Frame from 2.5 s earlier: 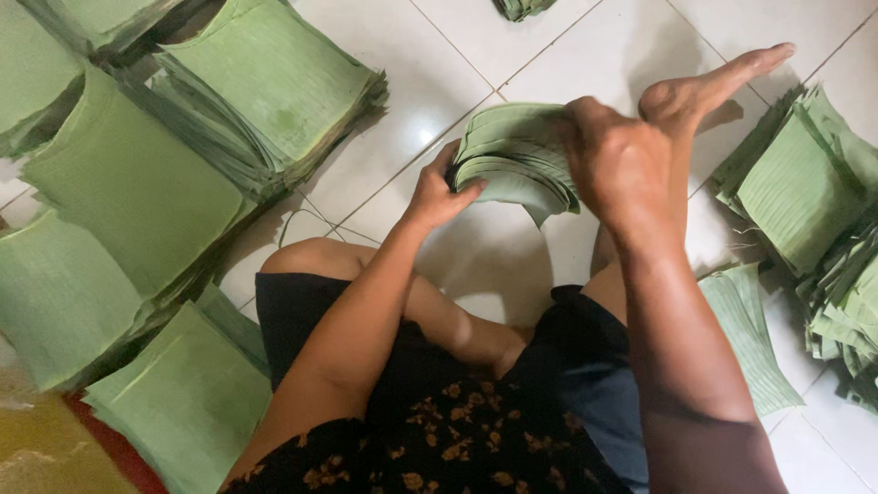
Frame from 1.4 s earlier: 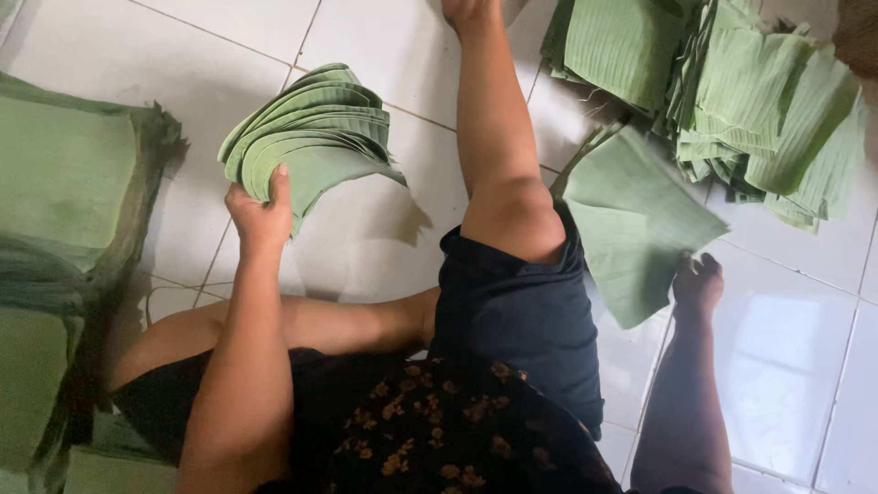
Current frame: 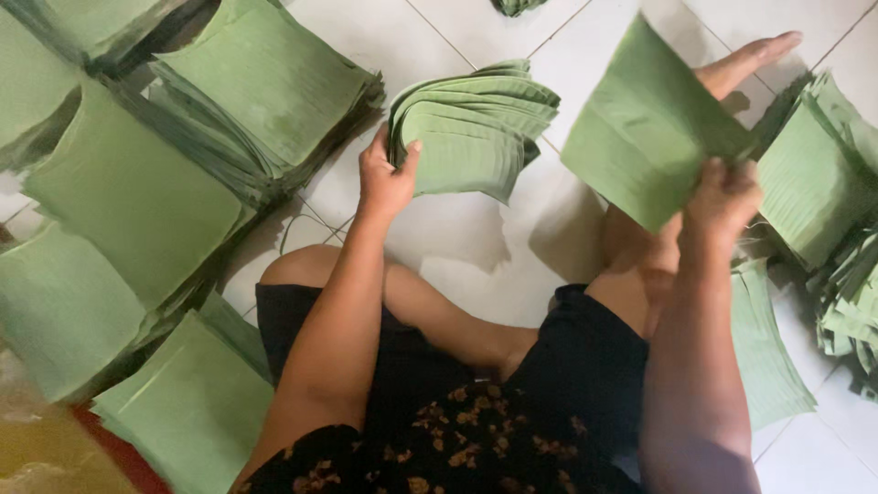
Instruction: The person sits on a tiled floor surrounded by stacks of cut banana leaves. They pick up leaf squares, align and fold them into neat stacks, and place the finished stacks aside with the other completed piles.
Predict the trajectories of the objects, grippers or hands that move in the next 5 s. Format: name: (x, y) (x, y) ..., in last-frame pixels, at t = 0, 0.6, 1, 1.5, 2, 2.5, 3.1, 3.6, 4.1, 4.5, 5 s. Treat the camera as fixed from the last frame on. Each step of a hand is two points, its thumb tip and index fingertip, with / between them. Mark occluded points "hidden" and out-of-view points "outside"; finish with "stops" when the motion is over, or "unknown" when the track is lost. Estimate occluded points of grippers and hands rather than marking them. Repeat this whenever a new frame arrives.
fanned bundle of banana leaf squares: (469, 133) (492, 174) (502, 173) (497, 175) (514, 171) (518, 183) (505, 192) (492, 215) (506, 138) (485, 131) (485, 138)
single banana leaf square: (652, 126) (504, 89) (504, 89) (504, 89) (504, 89) (504, 89) (504, 89) (536, 126) (496, 132) stops
small batch of banana leaf squares: hidden hidden hidden hidden hidden (593, 111) (617, 21) (438, 43) stops
left hand: (417, 143)/(410, 126) (462, 165)/(454, 136) (468, 166)/(465, 144) (472, 169)/(473, 137) (483, 173)/(474, 133) (480, 172)/(478, 144) (456, 181)/(476, 149) (452, 195)/(471, 168) (458, 154)/(454, 133) stops
right hand: (713, 163)/(722, 156) (586, 152)/(535, 141) (535, 162)/(547, 126) (515, 145)/(525, 122) (575, 124)/(566, 119) (665, 67)/(674, 46) (715, 11)/outside (571, 144)/(598, 117) (603, 168)/(615, 151) (503, 135)/(497, 105) (587, 53)/(582, 43)

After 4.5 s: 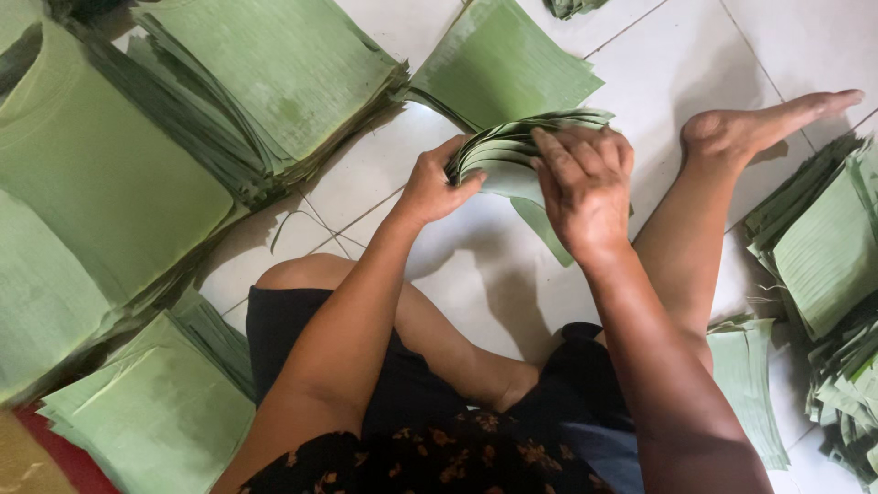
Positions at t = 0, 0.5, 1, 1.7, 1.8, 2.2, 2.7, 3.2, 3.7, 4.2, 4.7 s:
fanned bundle of banana leaf squares: (519, 154) (519, 164) (405, 185) (519, 161) (525, 162) (520, 170) (540, 177) (523, 177) (513, 174) (535, 193) (680, 164)
few banana leaf squares: hidden (585, 126) (579, 48) (512, 59) (512, 59) (512, 59) hidden hidden hidden hidden hidden
left hand: (481, 175)/(479, 143) (486, 172)/(482, 138) (375, 168)/(383, 142) (475, 174)/(468, 123) (477, 178)/(475, 132) (478, 187)/(474, 141) (485, 185)/(490, 154) (474, 176)/(476, 147) (483, 187)/(478, 141) (495, 204)/(483, 120) (493, 188)/(502, 154)
right hand: (540, 165)/(542, 134) (661, 102)/(657, 89) (823, 71)/(822, 61) (534, 194)/(542, 176) (537, 186)/(541, 177) (545, 183)/(548, 179) (560, 183)/(560, 175) (565, 165)/(576, 132) (530, 147)/(541, 142) (632, 132)/(636, 130) (705, 182)/(707, 176)

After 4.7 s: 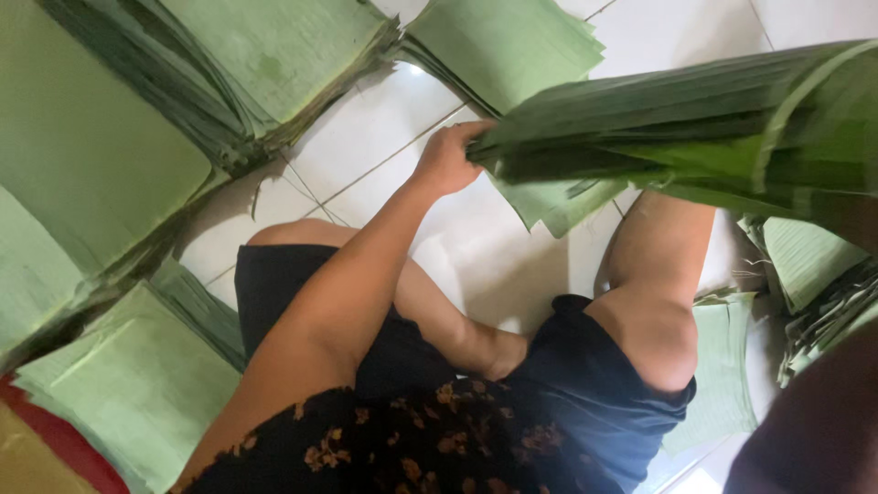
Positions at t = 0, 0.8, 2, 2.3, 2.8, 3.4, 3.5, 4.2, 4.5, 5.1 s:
fanned bundle of banana leaf squares: (679, 134) (590, 234) (577, 233) (567, 226) (541, 186) (530, 210) (527, 212) (145, 382) (166, 371) (142, 399)
loose pile of banana leaf squares: (556, 203) (482, 255) stops
left hand: (485, 158)/(496, 122) (479, 111)/(474, 85) (519, 172)/(527, 168) (511, 194)/(514, 181) (491, 167)/(502, 142) (482, 178)/(480, 151) (466, 188)/(469, 151) (100, 373)/(89, 355) (132, 365)/(103, 356) (197, 360)/(168, 334)
right hand: (707, 153)/(709, 146) (656, 203)/(654, 196) (640, 175)/(648, 166) (654, 148)/(630, 152) (554, 193)/(558, 186) (563, 200)/(551, 192) (549, 203)/(546, 212) (552, 198)/(548, 190) (550, 204)/(548, 198) (566, 199)/(566, 207)

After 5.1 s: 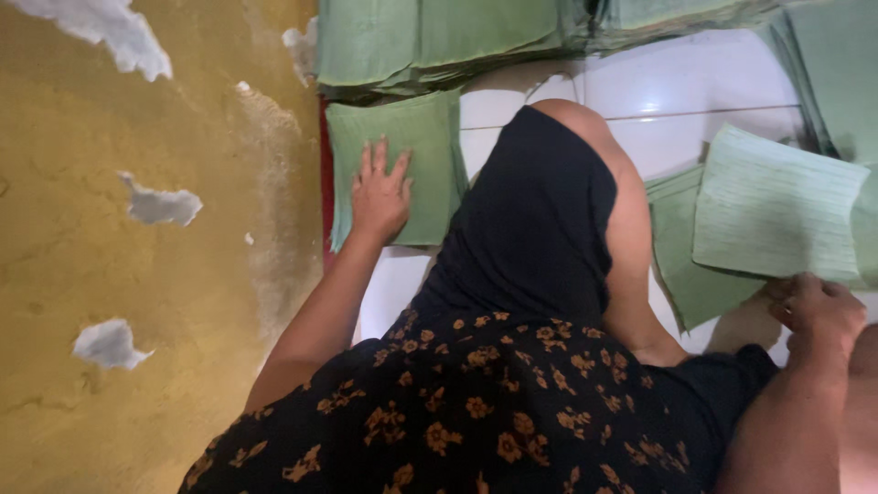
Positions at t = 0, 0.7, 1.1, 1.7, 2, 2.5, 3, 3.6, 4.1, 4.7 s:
single banana leaf square: outside outside outside outside outside (725, 239) hidden hidden hidden hidden
loose pile of banana leaf squares: (686, 261) (686, 261) (715, 237) (689, 199) (689, 219) (713, 235) (832, 225) (802, 239) (785, 184) outside
pale banana leaf square: (778, 206) (714, 239) (707, 237) (683, 197) (675, 209) hidden hidden hidden hidden hidden
left hand: (405, 184)/(403, 152) (701, 163)/(708, 122) (694, 198)/(667, 166) (655, 147)/(666, 132) (693, 165)/(692, 176) (708, 205)/(700, 196) (763, 187)/(795, 167) (735, 199)/(729, 197) (715, 140)/(736, 115) outside
right hand: (803, 273)/(792, 283) (771, 270)/(784, 278) (746, 268)/(746, 285) (782, 259)/(792, 249) (778, 282)/(786, 256) (776, 257)/(806, 239) (804, 256)/(839, 240) (872, 280)/(855, 272) (827, 279)/(814, 273) (847, 304)/(829, 285)

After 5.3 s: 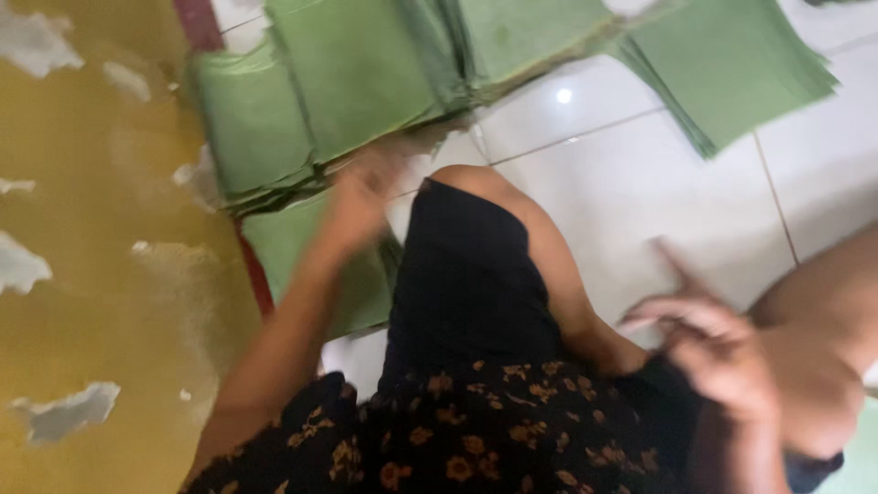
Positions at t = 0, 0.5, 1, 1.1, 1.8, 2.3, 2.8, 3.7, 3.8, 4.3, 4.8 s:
thin stack of pale banana leaves: (865, 483) (865, 483) (865, 483) (865, 483) (757, 439) (789, 478) (783, 387) (692, 213) (697, 210) (777, 216) (732, 186)
left hand: (400, 178)/(407, 171) (580, 378)/(579, 373) (650, 451)/(637, 430) (649, 453)/(635, 434) (621, 372)/(630, 365) (687, 416)/(717, 382) (821, 437)/(816, 421) (656, 190)/(675, 174) (667, 179)/(685, 165) (692, 188)/(720, 158) (683, 161)/(696, 142)
right hand: (660, 337)/(636, 315) (591, 452)/(561, 421) outside/(641, 483) outside (764, 490)/outside outside outside (742, 233)/(788, 185) (728, 239)/(786, 190) (827, 221)/(851, 203) outside/(818, 157)

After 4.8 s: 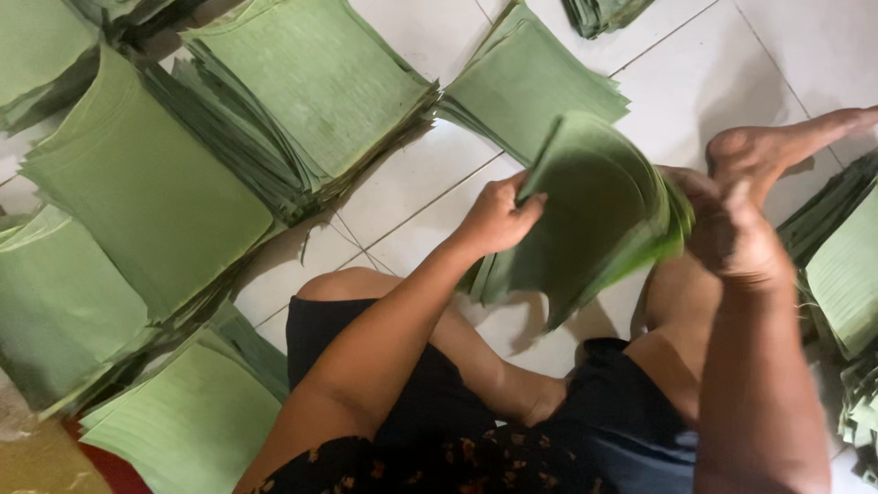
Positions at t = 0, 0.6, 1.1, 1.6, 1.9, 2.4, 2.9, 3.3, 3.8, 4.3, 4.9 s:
thin stack of pale banana leaves: (583, 220) (556, 196) (508, 104) (316, 81) (308, 78) stops
thick stack of banana leaves: (844, 261) (844, 261) (844, 261) (844, 261) (844, 261) (844, 261) outside outside (738, 190) (663, 253) (568, 185)
left hand: (539, 200)/(544, 179) (516, 182)/(518, 165) (433, 121)/(416, 99) (271, 120)/(228, 89) (305, 104)/(282, 75) (373, 171)/(367, 143) (382, 189)/(376, 157) (439, 204)/(434, 163) (656, 268)/(642, 200) (544, 232)/(559, 211) (523, 206)/(506, 141)
right hand: (716, 203)/(639, 181) (590, 232)/(589, 216) (584, 230)/(577, 215) (574, 250)/(570, 238) (560, 260)/(559, 242) (716, 261)/(775, 221) (806, 285)/(836, 276) outside (804, 290)/(788, 267) (668, 328)/(734, 256) (561, 219)/(571, 197)

